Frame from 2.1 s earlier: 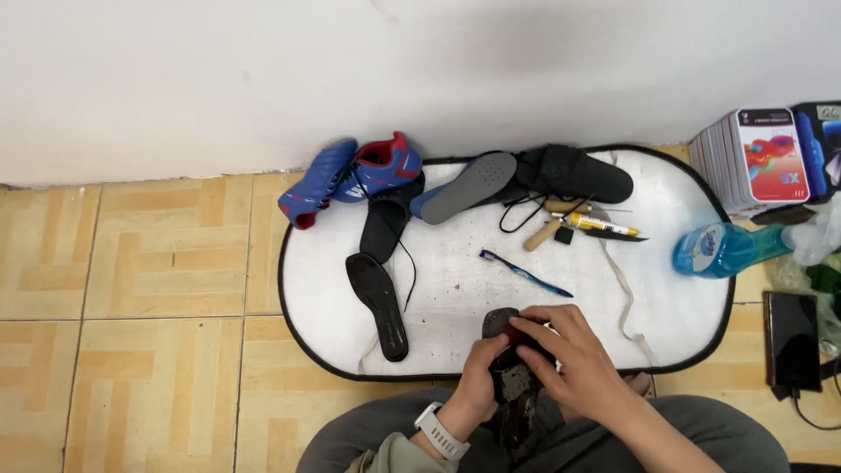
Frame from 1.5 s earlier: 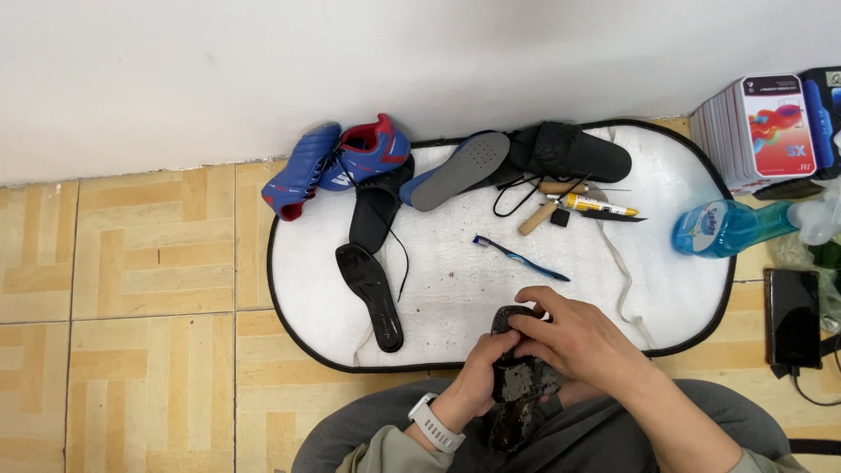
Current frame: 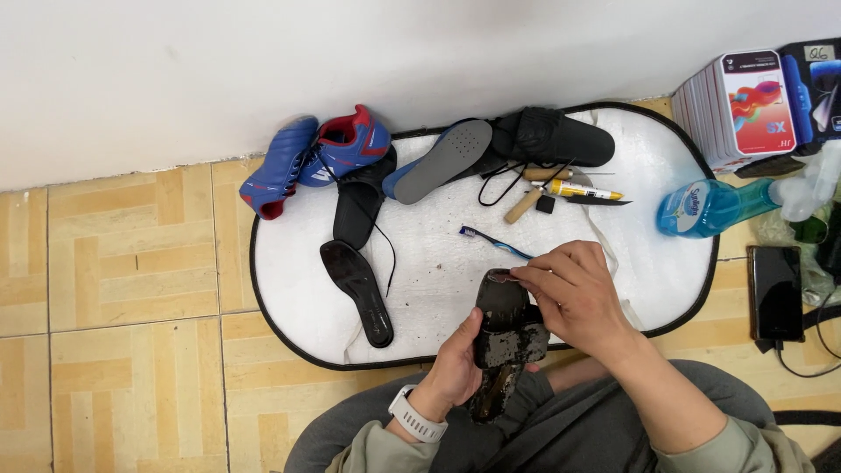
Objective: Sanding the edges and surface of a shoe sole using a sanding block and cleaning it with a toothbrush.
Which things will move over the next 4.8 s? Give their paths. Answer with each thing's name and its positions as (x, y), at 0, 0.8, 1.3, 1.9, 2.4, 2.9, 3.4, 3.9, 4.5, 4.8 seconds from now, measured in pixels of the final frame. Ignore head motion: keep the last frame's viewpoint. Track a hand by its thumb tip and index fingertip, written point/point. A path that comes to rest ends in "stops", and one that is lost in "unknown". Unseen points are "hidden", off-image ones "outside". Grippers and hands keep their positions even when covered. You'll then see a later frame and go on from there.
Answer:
worn black slide sandal: (505, 346) (498, 343) (495, 346) (509, 349) (507, 366) stops
reddish-brown sanding block: (506, 277) (526, 295) (533, 299) (535, 274) (516, 304) (518, 291) (542, 273) (549, 268) (557, 260) (528, 292)
left hand: (477, 307)/(522, 305) (459, 326)/(502, 307) (465, 327)/(508, 299) (470, 319)/(490, 277) (475, 326)/(513, 310) (475, 322)/(505, 294) (481, 321)/(518, 296) (473, 321)/(510, 303) (474, 320)/(513, 313) (476, 322)/(511, 310)
right hand: (529, 275)/(512, 271) (557, 272)/(531, 284) (500, 318)/(514, 308) (547, 260)/(542, 265) (536, 296)/(513, 297) (534, 276)/(520, 285) (512, 290)/(516, 290) (519, 292)/(512, 301) (507, 289)/(519, 285) (543, 261)/(528, 284)

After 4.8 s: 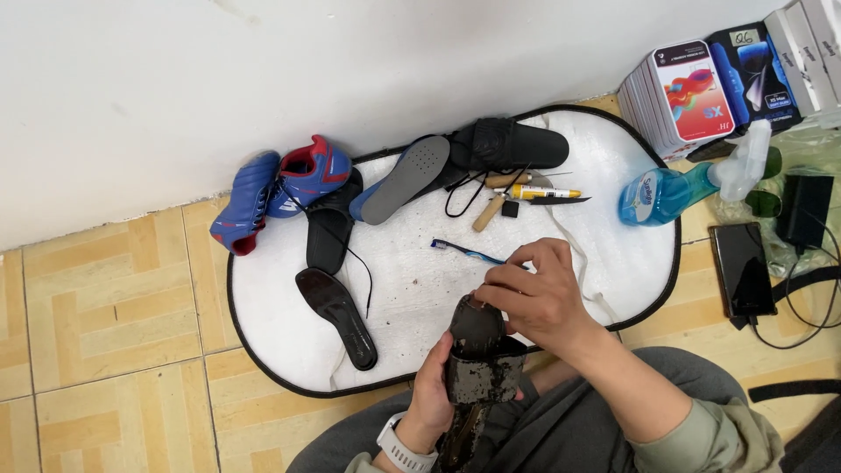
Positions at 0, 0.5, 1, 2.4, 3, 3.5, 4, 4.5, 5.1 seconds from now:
worn black slide sandal: (480, 377) (476, 376) (479, 377) (479, 377) (474, 372) stops
reddish-brown sanding block: (481, 301) (502, 279) (499, 285) (506, 270) (501, 278) (513, 263) (507, 269) (497, 278) (491, 279)
left hand: (445, 335)/(480, 319) (442, 332)/(489, 308) (449, 332)/(493, 326) (445, 334)/(484, 314) (437, 333)/(478, 315) (428, 323)/(476, 299) (428, 323)/(484, 306) (430, 330)/(466, 320) (430, 330)/(467, 320)
right hand: (491, 270)/(480, 293) (526, 258)/(498, 277) (459, 314)/(470, 305) (480, 289)/(483, 294) (497, 291)/(482, 306) (514, 259)/(500, 284) (488, 285)/(493, 295) (495, 304)/(484, 327) (488, 296)/(480, 319)

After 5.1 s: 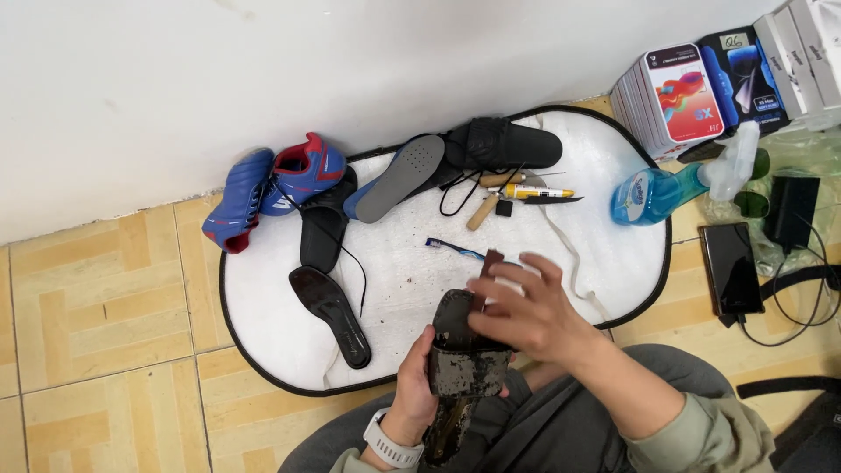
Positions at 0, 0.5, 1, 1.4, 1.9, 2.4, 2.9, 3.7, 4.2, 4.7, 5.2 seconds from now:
worn black slide sandal: (464, 371) (465, 370) (467, 369) (471, 370) (466, 371) (472, 369) (472, 367) (467, 367) (468, 363) (464, 369) (460, 352)
reddish-brown sanding block: (486, 279) (485, 279) (493, 261) (475, 274) (476, 284) (491, 263) (483, 268) (468, 294) (478, 282) (511, 248) (501, 335)
left hand: (426, 330)/(463, 319) (429, 328)/(468, 316) (434, 325)/(483, 312) (437, 330)/(474, 320) (422, 324)/(476, 311) (429, 325)/(470, 312) (429, 325)/(470, 315) (429, 322)/(475, 310) (429, 320)/(471, 306) (420, 329)/(488, 315) (447, 320)/(445, 303)
right hand: (483, 295)/(475, 318) (469, 309)/(468, 315) (479, 271)/(473, 287) (464, 287)/(460, 309) (459, 304)/(455, 309) (474, 264)/(473, 274) (457, 283)/(468, 279) (455, 308)/(451, 319) (449, 308)/(462, 304) (527, 245)/(491, 258) (495, 335)/(492, 343)

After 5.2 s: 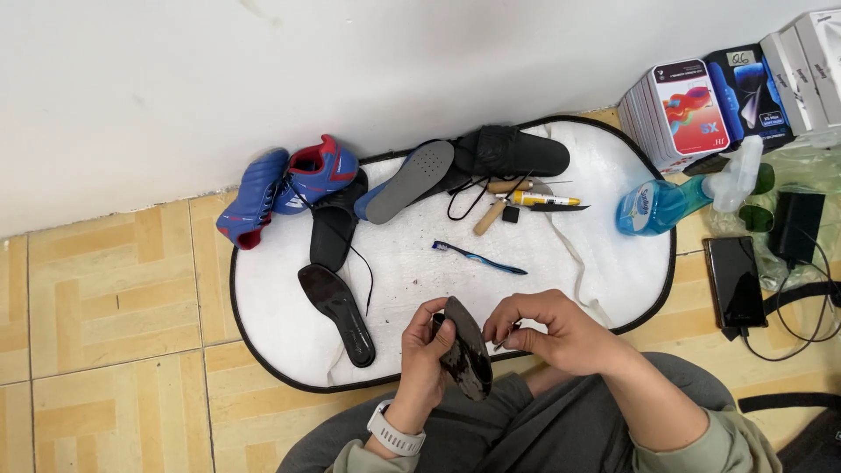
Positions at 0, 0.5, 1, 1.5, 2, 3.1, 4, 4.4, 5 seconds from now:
worn black slide sandal: (464, 352) (458, 370) (454, 366) (461, 366) (465, 351) (457, 340) (474, 361) (475, 370) (473, 357)
reddish-brown sanding block: (506, 335) (501, 271) (498, 312) (516, 269) (502, 275) (532, 275) (512, 303) (502, 315) hidden
left hand: (452, 320)/(451, 304) (463, 328)/(468, 319) (452, 321)/(462, 318) (453, 324)/(456, 317) (442, 321)/(441, 312) (433, 320)/(425, 309) (449, 345)/(465, 325) (442, 350)/(454, 346) (438, 348)/(463, 317)
right hand: (500, 335)/(497, 343) (481, 277)/(483, 286) (487, 326)/(481, 332) (501, 267)/(494, 281) (488, 298)/(484, 304) (505, 270)/(500, 270) (474, 300)/(480, 313) (471, 320)/(475, 327) (479, 301)/(500, 319)

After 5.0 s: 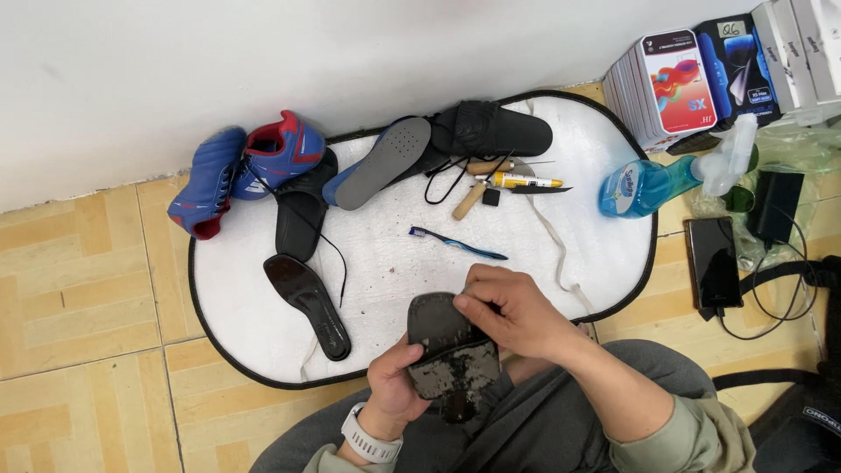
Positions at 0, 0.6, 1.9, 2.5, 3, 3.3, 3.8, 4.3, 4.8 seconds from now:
worn black slide sandal: (452, 357) (466, 359) (462, 361) (464, 363) (466, 362) (470, 363) (472, 363) (461, 370) (460, 370)
reddish-brown sanding block: hidden hidden (481, 275) (487, 268) (461, 284) (467, 276) (462, 282) (450, 300) (455, 301)
left hand: (415, 346)/(442, 311) (449, 355)/(466, 314) (411, 319)/(455, 311) (417, 320)/(442, 316) (416, 327)/(430, 318) (428, 365)/(428, 322) (422, 370)/(431, 322) (423, 327)/(452, 312) (427, 334)/(454, 324)
right hand: (458, 300)/(480, 318) (459, 300)/(473, 313) (449, 297)/(464, 286) (462, 281)/(470, 275) (458, 279)/(447, 295) (455, 276)/(449, 292) (443, 289)/(447, 297) (428, 310)/(432, 325) (451, 308)/(433, 339)

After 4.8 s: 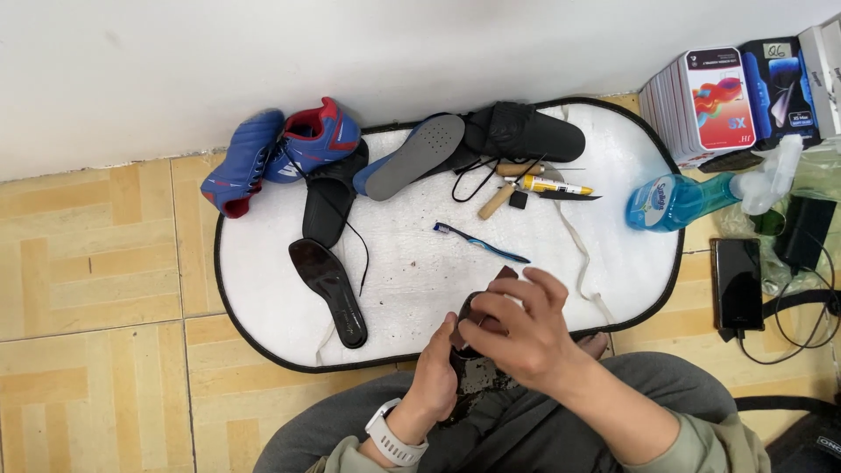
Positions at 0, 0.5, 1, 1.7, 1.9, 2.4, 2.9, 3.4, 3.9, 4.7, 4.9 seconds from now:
reddish-brown sanding block: (493, 296) (511, 276) (517, 268) (503, 304) (509, 297) (513, 287) (519, 267) (510, 276) (497, 296) (529, 288) (499, 301)
left hand: (450, 328)/(476, 321) (445, 344)/(443, 314) (430, 325)/(435, 313) (424, 319)/(445, 304) (425, 308)/(469, 299) (429, 316)/(451, 305) (435, 318)/(443, 309) (446, 321)/(454, 313) (454, 325)/(477, 322) (457, 353)/(459, 319) (456, 322)/(475, 344)
right hand: (488, 302)/(468, 330) (487, 290)/(494, 294) (510, 263)/(500, 283) (490, 304)/(490, 314) (499, 307)/(494, 314) (494, 303)/(496, 305) (506, 267)/(501, 287) (487, 281)/(491, 292) (479, 305)/(477, 327) (506, 297)/(502, 307) (480, 322)/(474, 342)

